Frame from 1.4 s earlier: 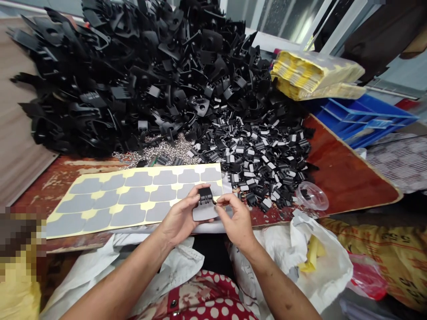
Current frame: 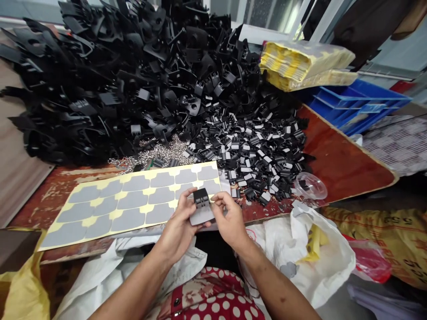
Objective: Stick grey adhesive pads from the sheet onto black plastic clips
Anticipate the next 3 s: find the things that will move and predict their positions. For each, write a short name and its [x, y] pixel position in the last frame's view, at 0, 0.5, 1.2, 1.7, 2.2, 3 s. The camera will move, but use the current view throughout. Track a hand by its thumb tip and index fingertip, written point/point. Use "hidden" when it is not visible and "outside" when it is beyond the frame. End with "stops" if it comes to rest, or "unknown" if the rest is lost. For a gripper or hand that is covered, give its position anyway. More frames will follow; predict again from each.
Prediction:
black plastic clip with grey pad: [202, 206] [190, 222] hidden hidden hidden hidden
black plastic clip: hidden hidden hidden [180, 130] [205, 132] [179, 185]
left hand: [203, 206]/[198, 192] [195, 224]/[195, 214] unknown
right hand: [213, 207]/[210, 203] [205, 228]/[200, 228] [215, 197]/[208, 182] [185, 132]/[181, 130] [208, 129]/[206, 126] [201, 219]/[195, 221]

